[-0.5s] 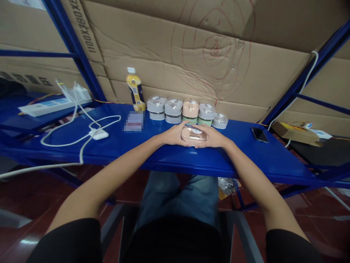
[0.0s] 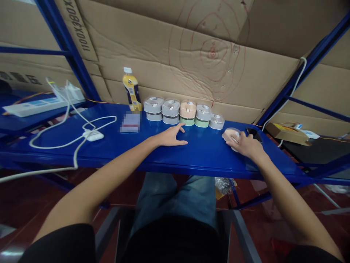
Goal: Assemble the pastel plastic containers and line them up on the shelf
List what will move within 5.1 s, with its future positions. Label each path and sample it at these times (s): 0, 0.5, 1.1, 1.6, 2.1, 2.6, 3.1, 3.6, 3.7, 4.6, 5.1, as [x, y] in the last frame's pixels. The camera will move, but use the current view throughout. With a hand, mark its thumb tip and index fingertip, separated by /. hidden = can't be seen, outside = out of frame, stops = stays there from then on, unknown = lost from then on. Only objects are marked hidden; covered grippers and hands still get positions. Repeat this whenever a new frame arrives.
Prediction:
pink plastic container: [231, 137] [231, 123] [235, 124] stops
grey plastic container: [217, 121] [217, 121] [221, 132] [189, 138] [192, 136] [184, 128] [190, 135] [191, 134] [191, 135] [209, 136] [217, 122]
left hand: [187, 144]/[187, 126] [187, 143]/[187, 127] [187, 144]/[188, 128] [188, 152]/[191, 125] [189, 144]/[190, 137] [180, 135]/[179, 122] [189, 148]/[189, 121] [189, 147]/[188, 121] [189, 147]/[188, 121] [187, 142]/[186, 125] [187, 141]/[186, 127]
right hand: [225, 141]/[238, 134] [231, 126]/[236, 121] [215, 130]/[225, 125] [186, 147]/[185, 127] [205, 124]/[207, 121] [201, 130]/[204, 120] [186, 144]/[183, 127] [187, 144]/[182, 127] [187, 143]/[182, 127] [207, 142]/[213, 129] [218, 120]/[222, 118]

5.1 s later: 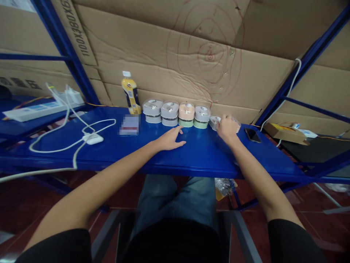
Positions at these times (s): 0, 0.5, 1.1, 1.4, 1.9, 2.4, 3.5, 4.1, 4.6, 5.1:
grey plastic container: [202, 114] [202, 112] [188, 136] [187, 136] [187, 134] [173, 129] [191, 138] [190, 139] stops
left hand: [186, 143]/[185, 128] [186, 143]/[185, 129] [185, 147]/[184, 124] [187, 150]/[186, 124] [184, 140]/[184, 136] [171, 135]/[170, 130] [189, 151]/[187, 123] [188, 153]/[187, 124] stops
right hand: [217, 121]/[220, 119] [198, 115]/[210, 110] [193, 148]/[187, 128] [186, 144]/[184, 125] [204, 127]/[205, 121] [202, 139]/[202, 128] [188, 145]/[184, 129] [187, 147]/[184, 130] [186, 147]/[183, 131] [192, 155]/[189, 131]

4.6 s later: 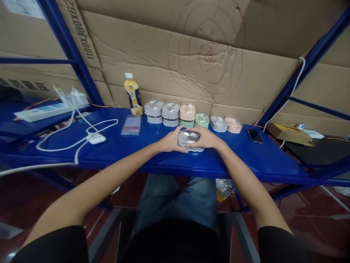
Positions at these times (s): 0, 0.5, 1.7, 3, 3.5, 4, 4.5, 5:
grey plastic container: [189, 140] [191, 141] [235, 119] stops
green plastic container: [202, 121] [202, 121] [200, 120] [190, 139] [174, 129] [189, 135] [189, 137] [205, 134]
left hand: [187, 153]/[187, 126] [188, 153]/[186, 126] [187, 144]/[186, 128] [189, 147]/[190, 139] [173, 133]/[171, 131] [189, 147]/[186, 122] [189, 149]/[186, 125] [185, 141]/[184, 128]
right hand: [186, 147]/[183, 131] [193, 155]/[190, 131] [197, 126]/[201, 115] [202, 127]/[204, 120] [200, 132]/[203, 127] [188, 144]/[186, 127] [188, 147]/[185, 129] [203, 141]/[212, 130]

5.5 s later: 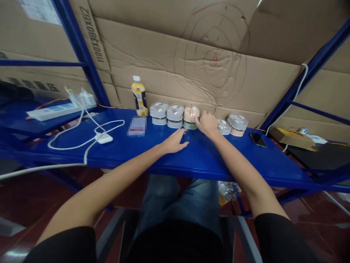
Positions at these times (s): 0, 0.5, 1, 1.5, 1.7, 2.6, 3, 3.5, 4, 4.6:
green plastic container: [208, 132] [207, 127] [207, 123] stops
pink plastic container: [191, 114] [194, 112] [193, 138] [192, 142] [194, 142] [194, 138] [193, 139] [194, 140] [219, 113] [221, 116]
left hand: [188, 143]/[188, 132] [188, 142]/[188, 132] [189, 147]/[187, 127] [190, 150]/[191, 134] [191, 148]/[193, 142] [193, 147]/[189, 124] [191, 151]/[189, 126] [191, 152]/[190, 128] [188, 145]/[186, 129] [188, 145]/[188, 132]
right hand: [200, 118]/[205, 117] [188, 115]/[200, 111] [200, 148]/[194, 132] [200, 136]/[201, 124] [205, 131]/[207, 124] [193, 144]/[191, 129] [192, 146]/[189, 132] [192, 148]/[189, 132] [215, 121]/[224, 109] [212, 118]/[216, 114]

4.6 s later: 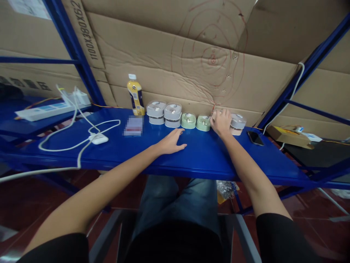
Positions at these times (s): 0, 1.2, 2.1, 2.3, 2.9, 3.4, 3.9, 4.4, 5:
green plastic container: [188, 121] [188, 138] [187, 136] [190, 137] [189, 137] [190, 138] [190, 128] [190, 120] [191, 120]
grey plastic container: [173, 112] [173, 112] [173, 112] [173, 112] [173, 112] [173, 112] [173, 112] [174, 111] [182, 113]
left hand: [186, 145]/[186, 131] [187, 150]/[185, 125] [184, 141]/[182, 126] [188, 146]/[185, 125] [188, 147]/[184, 124] [188, 150]/[185, 124] [180, 137]/[179, 123] [184, 112]/[173, 104] [184, 122]/[179, 110]
right hand: [210, 117]/[214, 114] [186, 147]/[184, 128] [199, 135]/[200, 121] [192, 143]/[190, 125] [187, 144]/[184, 129] [188, 144]/[184, 129] unknown

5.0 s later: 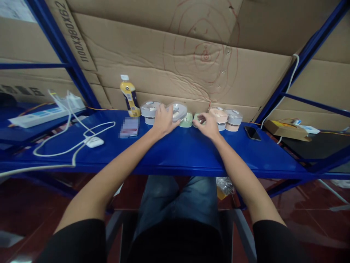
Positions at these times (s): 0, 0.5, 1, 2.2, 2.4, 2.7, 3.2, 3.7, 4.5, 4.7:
grey plastic container: [177, 112] [186, 138] [188, 136] [186, 138] [185, 138] [190, 128] [200, 112] stops
grey plastic container: [166, 121] [166, 121] [166, 121] [166, 121] [166, 121] [166, 121] [167, 118] [172, 132] [188, 140] [188, 137]
left hand: [180, 121]/[174, 109] [186, 150]/[187, 127] [184, 143]/[185, 139] [186, 151]/[183, 124] [185, 151]/[183, 125] [181, 138]/[177, 116] [179, 133]/[177, 120] [177, 141]/[175, 128] [188, 148]/[191, 139] [185, 143]/[187, 138]
right hand: [192, 123]/[194, 118] [183, 150]/[181, 128] [203, 125]/[204, 120] [183, 146]/[178, 130] [184, 149]/[179, 130] [191, 136]/[192, 119] [186, 107]/[202, 105] [180, 119]/[189, 115] [199, 129]/[201, 124] [201, 128]/[203, 124]

